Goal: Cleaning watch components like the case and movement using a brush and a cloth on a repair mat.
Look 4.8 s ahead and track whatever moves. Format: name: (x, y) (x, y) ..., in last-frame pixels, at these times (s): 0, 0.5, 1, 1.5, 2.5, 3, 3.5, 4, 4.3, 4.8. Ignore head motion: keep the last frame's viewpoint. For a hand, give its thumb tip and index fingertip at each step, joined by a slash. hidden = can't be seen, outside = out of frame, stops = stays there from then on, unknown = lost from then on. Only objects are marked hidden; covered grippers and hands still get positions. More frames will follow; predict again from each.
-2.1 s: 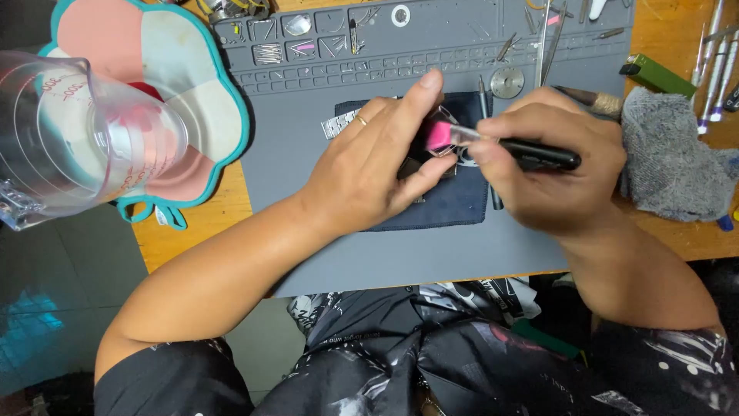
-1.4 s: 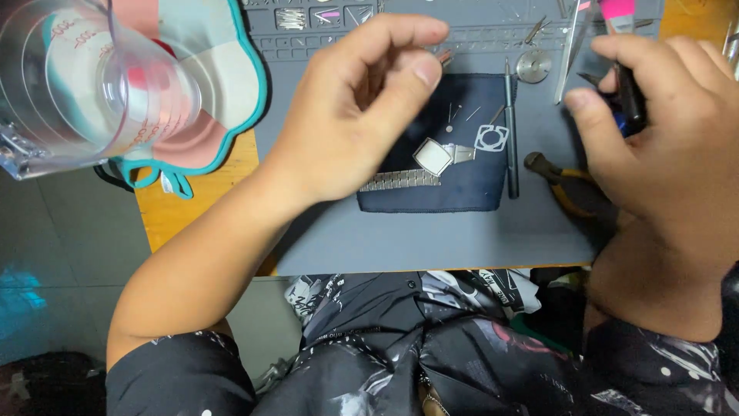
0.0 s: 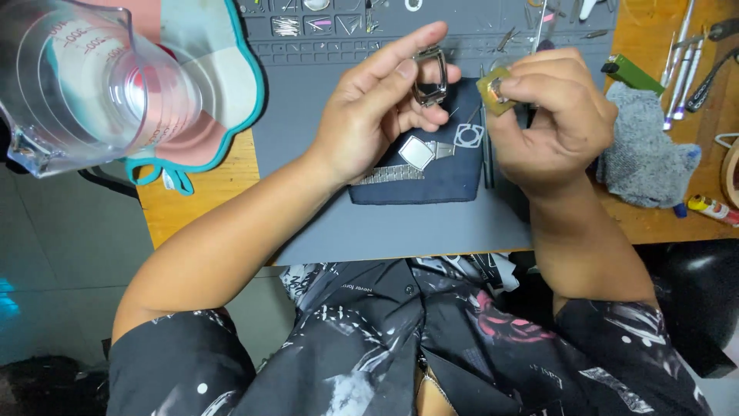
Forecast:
rectangular steel watch case: (431, 76) (438, 72) (444, 88) (446, 98) (447, 92) (440, 94) (441, 101) (406, 117) (403, 123) (409, 112)
gold watch dial with movement: (497, 90) (481, 75) (491, 77) (450, 99) (447, 93) (441, 94) (442, 103) (408, 116) (403, 123) (410, 112)
left hand: (410, 69)/(437, 30) (415, 75)/(435, 32) (424, 82)/(453, 40) (430, 90)/(454, 68) (437, 99)/(454, 66) (425, 88)/(449, 66) (427, 107)/(435, 82) (404, 119)/(410, 114) (403, 131)/(407, 99) (410, 115)/(415, 90)
right hand: (492, 88)/(506, 88) (490, 81)/(494, 73) (508, 75)/(503, 49) (465, 90)/(468, 80) (457, 89)/(454, 77) (459, 86)/(463, 75) (448, 111)/(462, 91) (498, 77)/(496, 81) (474, 148)/(488, 112) (480, 135)/(482, 125)

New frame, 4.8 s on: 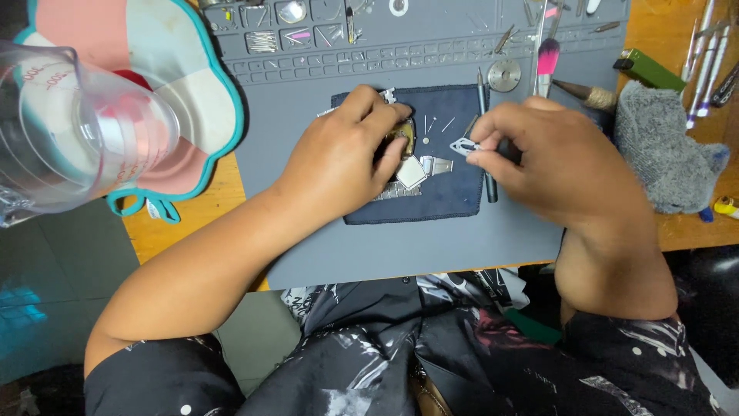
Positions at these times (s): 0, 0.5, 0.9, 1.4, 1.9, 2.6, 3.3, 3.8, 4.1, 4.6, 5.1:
pink-bristled brush with black handle: (544, 87) (544, 87) (544, 87) (549, 46) (512, 137) (471, 125) (483, 138) (473, 143) (472, 144) (509, 115) (513, 141)
white plastic movement spacer: (465, 147) (436, 150) (430, 147) (415, 120) (418, 121) (404, 124) (401, 123) (397, 123) (414, 116) (422, 128) (420, 128)
left hand: (400, 139)/(404, 113) (433, 173)/(439, 122) (431, 166)/(439, 120) (425, 145)/(425, 92) (428, 148)/(427, 95) (427, 139)/(416, 101) (431, 139)/(418, 95) (431, 141)/(416, 98) (422, 134)/(413, 99) (438, 158)/(432, 98) (430, 168)/(432, 111)
right hand: (477, 156)/(479, 144) (448, 151)/(448, 145) (487, 116)/(475, 102) (536, 95)/(531, 94) (478, 172)/(506, 120) (444, 123)/(449, 109) (460, 146)/(460, 122) (451, 153)/(457, 121) (449, 148)/(446, 133) (497, 122)/(485, 105) (494, 157)/(488, 124)

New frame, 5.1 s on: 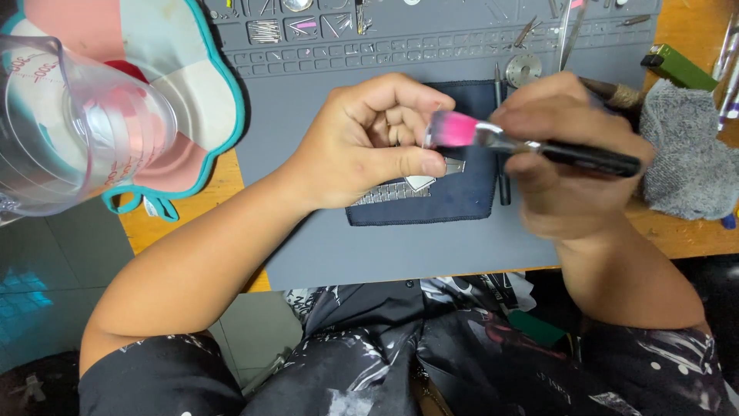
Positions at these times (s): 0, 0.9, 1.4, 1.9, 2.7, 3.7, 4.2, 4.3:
pink-bristled brush with black handle: (533, 147) (503, 154) (499, 161) (560, 106) (549, 112) stops
white plastic movement spacer: (432, 131) (424, 111) (435, 113) (420, 115) hidden (409, 136) stops
left hand: (440, 172)/(445, 111) (430, 148)/(445, 100) (434, 158)/(445, 109) (431, 138)/(432, 100) (441, 139)/(417, 176) (397, 134)/(370, 145) (408, 142)/(375, 140) (408, 142)/(378, 139)
right hand: (513, 165)/(506, 127) (473, 152)/(476, 132) (469, 170)/(473, 139) (543, 102)/(579, 33) (426, 153)/(439, 131) (413, 142)/(413, 132) (411, 143)/(425, 110) (413, 146)/(427, 119)

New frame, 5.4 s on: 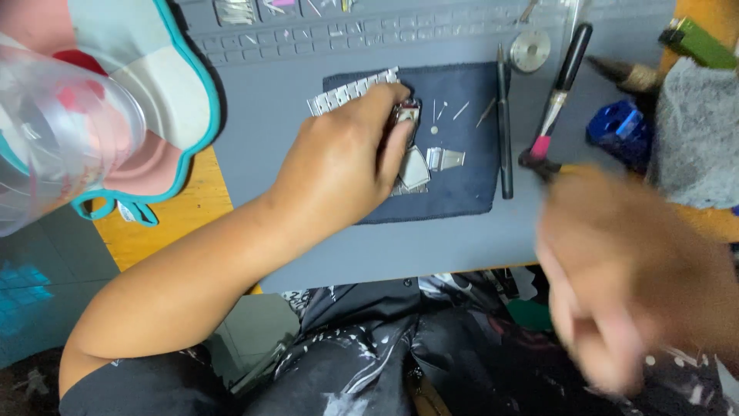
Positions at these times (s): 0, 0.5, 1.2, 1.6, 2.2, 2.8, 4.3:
pink-bristled brush with black handle: (558, 97) (558, 97) (558, 97) (558, 97) (572, 103) (639, 71) (571, 162)
rectangular steel watch case: (405, 116) (414, 135) hidden hidden hidden hidden hidden
thin winding stem with crown: (442, 110) (442, 110) hidden hidden hidden (466, 123) (475, 126)
left hand: (408, 129)/(404, 99) (431, 142)/(414, 121) (446, 123)/(423, 116) (449, 126)/(429, 109) (438, 119)/(434, 111) (462, 126)/(441, 128) (463, 139)/(452, 64)
right hand: (550, 266)/(587, 280) (586, 414)/outside outside (525, 351)/(542, 350) (561, 98)/(592, 79) (635, 87)/(676, 46) (492, 135)/(545, 132)

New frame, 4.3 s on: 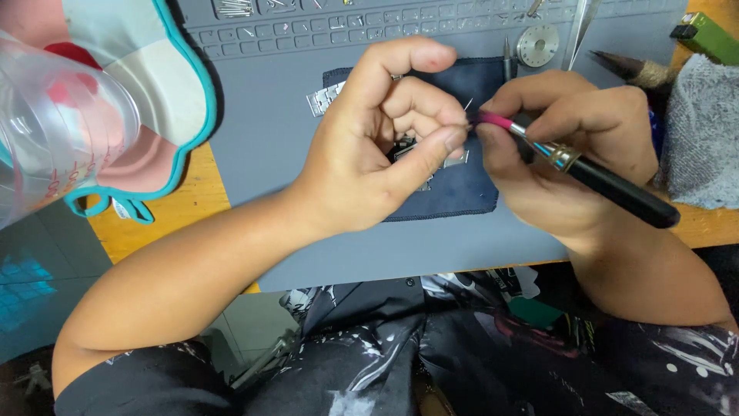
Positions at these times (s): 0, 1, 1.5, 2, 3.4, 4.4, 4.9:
pink-bristled brush with black handle: (568, 163) (589, 143) (518, 163) (517, 188) (494, 193) (549, 178) (557, 175)
thin winding stem with crown: (468, 126) (457, 119) (452, 119) hidden (444, 121) (443, 138) hidden
left hand: (455, 140)/(443, 61) (442, 123)/(433, 138) (439, 123)/(423, 139) (430, 115)/(426, 131) (430, 134)/(430, 140) (430, 130)/(417, 144) (445, 128)/(466, 86)
right hand: (487, 134)/(541, 132) (484, 133)/(533, 118) (456, 128)/(468, 128) (469, 135)/(460, 149) (474, 147)/(454, 154) (462, 153)/(481, 148) (471, 146)/(487, 142)

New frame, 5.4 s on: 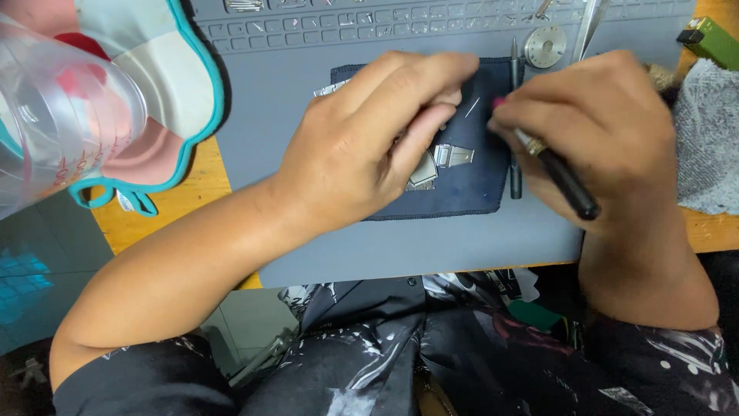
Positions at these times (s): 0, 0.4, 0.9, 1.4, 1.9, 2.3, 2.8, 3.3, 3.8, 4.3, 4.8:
pink-bristled brush with black handle: (540, 153) (563, 80) (528, 79) stops
rectangular steel watch case: hidden (401, 75) (408, 96) (412, 110) (426, 121) (452, 113) (456, 119) (456, 116) (462, 116) stops
gold watch dial with movement: hidden hidden hidden (413, 111) (426, 122) (452, 115) (456, 120) (456, 117) (462, 117) stops
white plastic movement spacer: hidden hidden hidden (413, 111) (432, 113) (452, 115) (456, 119) (456, 116) (462, 117) stops
thin winding stem with crown: hidden hidden hidden hidden (477, 125) (494, 123) (487, 122) stops
left hand: (448, 104)/(465, 69) (435, 102)/(443, 53) (454, 148)/(469, 85) (414, 126)/(381, 119) (425, 132)/(423, 119) (454, 123)/(455, 97) (459, 130)/(457, 104) (457, 129)/(455, 103) (452, 130)/(466, 97) stops
right hand: (494, 110)/(502, 113) (536, 118)/(609, 0) (458, 146)/(461, 142) (480, 122)/(484, 124) (485, 121)/(489, 104) (502, 125)/(541, 93) (495, 113)/(512, 110) (496, 112)/(508, 113) (489, 120)/(510, 107) (488, 121)/(510, 110) (481, 138)/(507, 110)

